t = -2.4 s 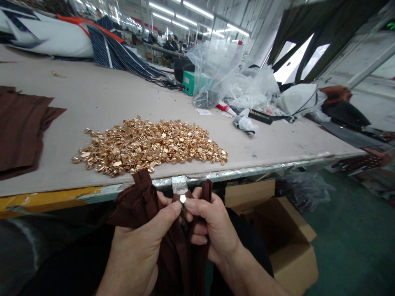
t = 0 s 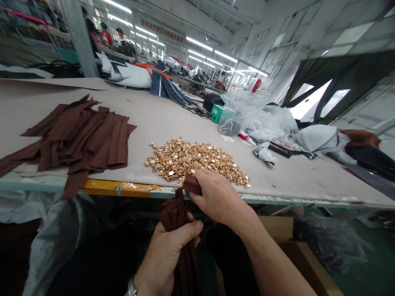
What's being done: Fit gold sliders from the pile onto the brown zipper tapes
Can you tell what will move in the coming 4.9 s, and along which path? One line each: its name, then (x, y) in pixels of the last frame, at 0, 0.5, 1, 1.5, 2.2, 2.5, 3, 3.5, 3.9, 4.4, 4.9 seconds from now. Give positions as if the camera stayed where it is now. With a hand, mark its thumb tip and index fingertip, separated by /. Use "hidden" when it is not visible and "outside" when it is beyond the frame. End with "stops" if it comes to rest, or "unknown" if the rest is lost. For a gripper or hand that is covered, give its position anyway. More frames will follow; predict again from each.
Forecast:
thick bundle of brown zipper tapes: (176, 218) (184, 222) (188, 222) (194, 227) (198, 228) (195, 227) (207, 237) (196, 230) (193, 227) (188, 224) (185, 225)
thin bundle of brown zippers with sliders: (193, 186) (243, 224) (239, 222) (234, 207) (251, 231) (245, 236) (248, 231) (257, 224) (247, 234) (242, 241) (241, 244)
brown zipper tape: hidden hidden hidden hidden (222, 242) (218, 253) (226, 270) (220, 256) (219, 259) (217, 259) (216, 254)
gold zipper slider: hidden (219, 219) hidden hidden (218, 210) stops
left hand: (202, 221)/(193, 221) (209, 229)/(204, 225) (212, 232)/(206, 226) (220, 243)/(213, 235) (223, 236)/(218, 234) (220, 232)/(213, 228) (234, 256)/(231, 233) (221, 242)/(218, 228) (219, 238)/(210, 230) (218, 230)/(205, 231) (213, 230)/(202, 224)
right hand: (195, 189)/(195, 188) (220, 227)/(224, 222) (216, 228)/(219, 222) (213, 209)/(215, 207) (228, 235)/(235, 239) (222, 235)/(222, 235) (225, 231)/(225, 233) (244, 221)/(240, 223) (225, 230)/(225, 233) (221, 237)/(220, 241) (218, 240)/(222, 241)

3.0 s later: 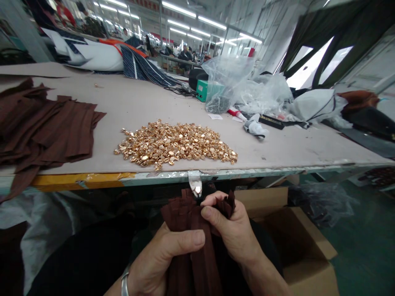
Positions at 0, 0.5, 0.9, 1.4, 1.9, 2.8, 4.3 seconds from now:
thick bundle of brown zipper tapes: (180, 218) (172, 212) (168, 210) (163, 208) (161, 209) (165, 190) (167, 190)
thin bundle of brown zippers with sliders: (227, 206) (238, 198) (228, 209) (222, 216) (221, 219) (224, 193) (223, 185)
brown zipper tape: (201, 247) (197, 234) (197, 237) (195, 237) (195, 232) (198, 224) (199, 216)
left hand: (208, 233)/(209, 210) (198, 220)/(198, 207) (196, 217)/(188, 210) (196, 209)/(183, 212) (191, 210)/(182, 206) (196, 195)/(187, 203) (195, 189)/(188, 197)
right hand: (203, 209)/(204, 211) (223, 196)/(221, 199) (205, 208)/(206, 211) (200, 215)/(200, 219) (197, 218)/(201, 219) (205, 196)/(212, 206) (203, 184)/(207, 195)

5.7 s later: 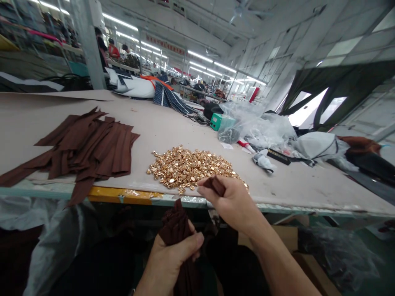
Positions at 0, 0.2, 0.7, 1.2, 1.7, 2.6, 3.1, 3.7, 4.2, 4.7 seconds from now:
thick bundle of brown zipper tapes: (177, 228) (162, 221) (162, 219) (169, 224) (172, 228) (170, 227) (176, 237) (184, 246) (177, 227) (181, 225)
thin bundle of brown zippers with sliders: (215, 187) (188, 190) (209, 192) (228, 233) (231, 233) (235, 236) (238, 244) (245, 244) (246, 208) (231, 248)
gold zipper slider: hidden hidden hidden (204, 231) (205, 230) (205, 230) (206, 230) (210, 235) (208, 234) (210, 241)
left hand: (204, 231)/(195, 231) (190, 220)/(182, 217) (189, 217)/(184, 214) (199, 226)/(195, 223) (202, 229)/(198, 230) (200, 228)/(195, 234) (203, 232)/(202, 235) (204, 238)/(205, 240) (208, 229)/(200, 233) (210, 235)/(204, 237)
right hand: (202, 190)/(202, 192) (187, 195)/(188, 197) (203, 197)/(208, 202) (207, 238)/(201, 233) (210, 236)/(207, 235) (207, 238)/(207, 238) (211, 241)/(210, 239) (214, 242)/(215, 240) (225, 203)/(225, 206) (211, 253)/(208, 244)

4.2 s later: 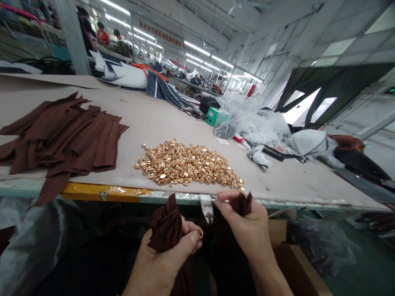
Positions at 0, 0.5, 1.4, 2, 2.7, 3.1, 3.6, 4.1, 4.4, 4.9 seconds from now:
thick bundle of brown zipper tapes: (167, 228) (171, 225) (177, 231) (191, 242) (186, 234) (187, 233) (185, 220) (185, 214) stops
thin bundle of brown zippers with sliders: (242, 205) (225, 248) (229, 221) (238, 245) (234, 251) (244, 249) (239, 225) (232, 218) (231, 216) (231, 212)
brown zipper tape: hidden hidden hidden hidden (207, 270) (214, 272) (213, 262) (211, 253) (211, 253) (212, 248)
gold zipper slider: (201, 234) (203, 241) (207, 217) (210, 214) stops
left hand: (201, 229)/(192, 233) (203, 235)/(197, 238) (207, 246)/(201, 236) (224, 275)/(214, 249) (212, 243)/(205, 246) (209, 239)/(201, 255) (208, 227)/(207, 241) (209, 222)/(206, 230) (209, 222)/(207, 227) (212, 216)/(207, 223)
right hand: (220, 200)/(220, 203) (203, 254)/(201, 245) (212, 216)/(208, 213) (212, 248)/(220, 254) (216, 248)/(210, 249) (219, 246)/(218, 239) (221, 225)/(226, 235) (216, 223)/(222, 231) (214, 219)/(220, 228) (215, 215)/(220, 226)

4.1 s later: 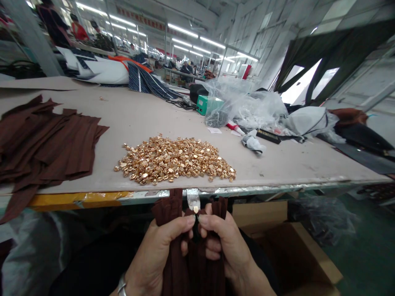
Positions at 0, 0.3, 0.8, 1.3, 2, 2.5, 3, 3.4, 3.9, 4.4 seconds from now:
thick bundle of brown zipper tapes: (169, 212) (170, 211) (168, 212) (165, 214) (165, 215) (167, 215) (169, 214) (182, 236) (175, 229) (168, 223)
thin bundle of brown zippers with sliders: (219, 210) (218, 209) (217, 205) (219, 209) (218, 210) (220, 207) (210, 176) (215, 211) (211, 179) (229, 208)
brown zipper tape: (196, 249) (197, 249) (197, 244) (196, 244) (196, 246) (197, 240) (198, 232) hidden hidden hidden
left hand: (194, 218)/(192, 226) (194, 217)/(193, 222) (196, 212)/(193, 218) (194, 214)/(189, 225) (192, 215)/(188, 226) (193, 215)/(187, 228) (193, 213)/(190, 214) (210, 249)/(201, 251) unknown
right hand: (202, 218)/(209, 225) (200, 214)/(207, 223) (199, 211)/(207, 220) (202, 216)/(207, 221) (202, 215)/(207, 222) (200, 207)/(204, 216) (196, 175)/(201, 179) (194, 227)/(205, 230) (214, 184)/(210, 179) (209, 204)/(211, 208)

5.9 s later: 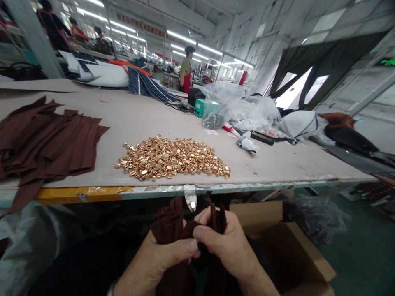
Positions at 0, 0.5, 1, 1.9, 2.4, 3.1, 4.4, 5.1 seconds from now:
thick bundle of brown zipper tapes: (170, 224) (161, 220) (163, 216) (168, 205) (167, 203) (169, 208) (164, 204) (159, 208)
thin bundle of brown zippers with sliders: (217, 220) (220, 249) (219, 211) (211, 201) (211, 197) (204, 177) (214, 203) (214, 206)
brown zipper tape: (193, 234) (185, 255) (195, 253) (193, 238) (192, 233) (193, 226) (192, 229) (192, 235)
left hand: (198, 239)/(193, 238) (185, 224)/(183, 233) (187, 220)/(189, 231) (192, 211)/(190, 219) (191, 205)/(189, 212) (193, 212)/(188, 216) (189, 207)/(186, 212) (185, 210)/(181, 212)
right hand: (192, 230)/(201, 234) (195, 242)/(193, 246) (203, 215)/(199, 227) (197, 210)/(202, 221) (196, 203)/(200, 216) (195, 176)/(199, 184) (196, 206)/(201, 218) (198, 214)/(204, 223)

